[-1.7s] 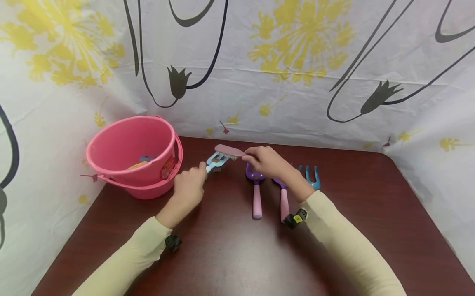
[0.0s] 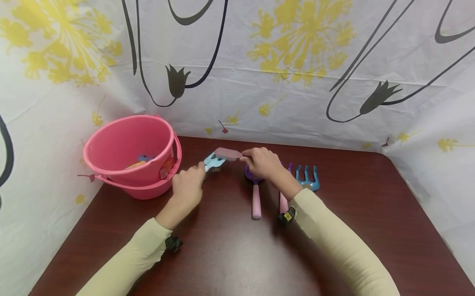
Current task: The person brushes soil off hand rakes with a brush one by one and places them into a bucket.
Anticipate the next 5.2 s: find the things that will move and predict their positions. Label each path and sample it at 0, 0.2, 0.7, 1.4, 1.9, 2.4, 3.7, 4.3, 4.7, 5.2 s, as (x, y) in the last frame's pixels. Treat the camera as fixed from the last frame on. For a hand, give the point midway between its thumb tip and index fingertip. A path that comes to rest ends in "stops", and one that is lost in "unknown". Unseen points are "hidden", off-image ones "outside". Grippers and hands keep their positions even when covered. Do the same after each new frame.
pink brush: (235, 155) (239, 153) (243, 148) (247, 149) (250, 150) (252, 151) (247, 156) (247, 157) (250, 156) (252, 155)
light blue hand rake: (206, 167) (206, 167) (205, 167) (203, 166) (201, 161) (198, 152) (174, 128) (154, 132) (147, 135) (133, 130)
left hand: (206, 180) (207, 180) (205, 180) (203, 178) (200, 175) (195, 166) (174, 139) (153, 145) (145, 149) (132, 143)
right hand: (244, 158) (247, 156) (252, 153) (256, 154) (258, 155) (261, 154) (257, 159) (257, 160) (259, 160) (262, 159)

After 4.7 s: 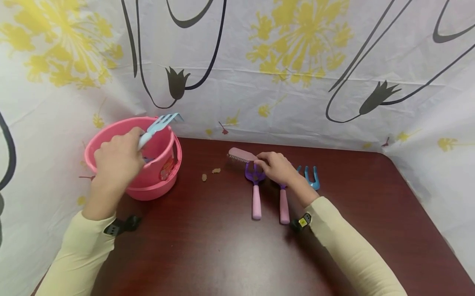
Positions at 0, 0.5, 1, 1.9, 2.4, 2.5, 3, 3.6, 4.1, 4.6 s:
pink brush: (249, 156) (252, 156) (253, 156) (250, 158) (249, 160) (248, 160) (248, 160) (254, 158) (270, 157) (290, 155)
light blue hand rake: (145, 137) (132, 132) (112, 134) (127, 151) (131, 151) (131, 152) (134, 159) (128, 161) stops
left hand: (145, 150) (132, 144) (112, 145) (130, 160) (134, 158) (135, 158) (137, 155) (168, 140) (224, 168) (254, 190)
right hand: (259, 160) (261, 160) (262, 160) (260, 163) (259, 164) (259, 164) (259, 164) (264, 162) (280, 161) (300, 161)

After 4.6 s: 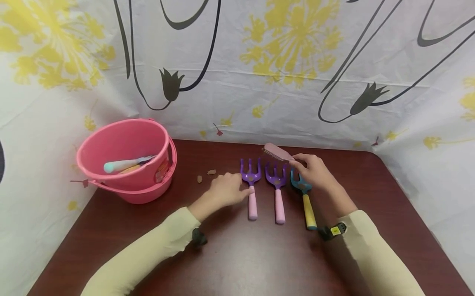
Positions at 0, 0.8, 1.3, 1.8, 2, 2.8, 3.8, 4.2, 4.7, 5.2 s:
pink brush: (284, 155) (289, 155) (289, 156) (286, 157) (285, 157) (278, 157) (262, 156) (248, 160) (244, 163) (246, 156)
purple hand rake with pink handle: (252, 188) (251, 188) (250, 188) (249, 186) (247, 186) (241, 181) (230, 175) (230, 177) stops
left hand: (250, 190) (258, 190) (257, 193) (256, 192) (254, 190) (250, 187) (240, 179) (240, 182) stops
right hand: (294, 160) (299, 161) (299, 162) (296, 162) (294, 162) (288, 162) (274, 158) (260, 160) (254, 162) (257, 159)

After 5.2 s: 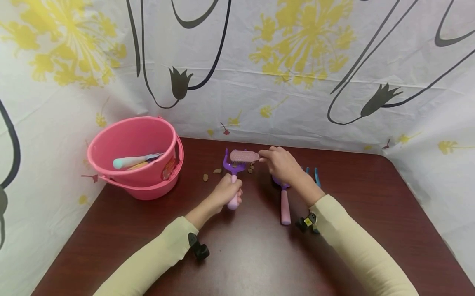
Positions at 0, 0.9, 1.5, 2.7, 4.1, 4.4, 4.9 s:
pink brush: (252, 156) (258, 158) (252, 161) (271, 152) (241, 169) (238, 171) (242, 167)
purple hand rake with pink handle: (234, 178) (233, 178) (233, 179) (221, 170) (220, 177) stops
left hand: (244, 184) (243, 184) (243, 185) (225, 174) (221, 181) stops
right hand: (263, 159) (269, 161) (262, 163) (281, 156) (252, 173) (250, 176) (253, 173)

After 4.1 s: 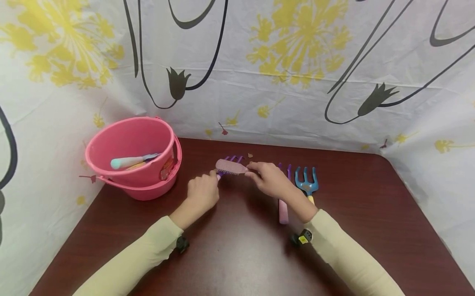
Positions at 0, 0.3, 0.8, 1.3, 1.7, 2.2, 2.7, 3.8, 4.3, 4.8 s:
pink brush: (239, 169) (236, 171) (239, 167) (243, 164) (243, 164) (248, 157) (256, 154) (262, 157) stops
purple hand rake with pink handle: (218, 177) (218, 177) (217, 177) (218, 177) (217, 178) (216, 177) (214, 177) (188, 156) (159, 141) (123, 134)
left hand: (219, 181) (219, 179) (218, 180) (219, 179) (219, 180) (218, 181) (215, 182) (188, 163) (159, 151) (123, 146)
right hand: (250, 172) (248, 176) (251, 173) (253, 169) (253, 167) (258, 161) (266, 157) (273, 162) stops

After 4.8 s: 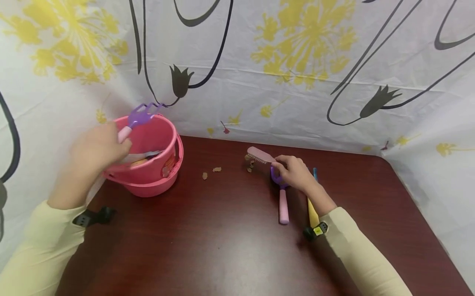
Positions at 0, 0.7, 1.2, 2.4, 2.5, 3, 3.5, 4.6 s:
pink brush: (266, 157) (268, 157) (268, 159) (266, 162) (266, 162) (269, 161) (274, 161) (300, 165)
purple hand rake with pink handle: (126, 131) (120, 140) (125, 143) (137, 145) (138, 145) (140, 148) (146, 152) (146, 152)
left hand: (126, 143) (119, 155) (124, 152) (137, 149) (137, 149) (138, 151) (150, 132) (247, 191)
right hand: (277, 162) (278, 163) (278, 164) (276, 167) (277, 167) (280, 167) (285, 166) (311, 171)

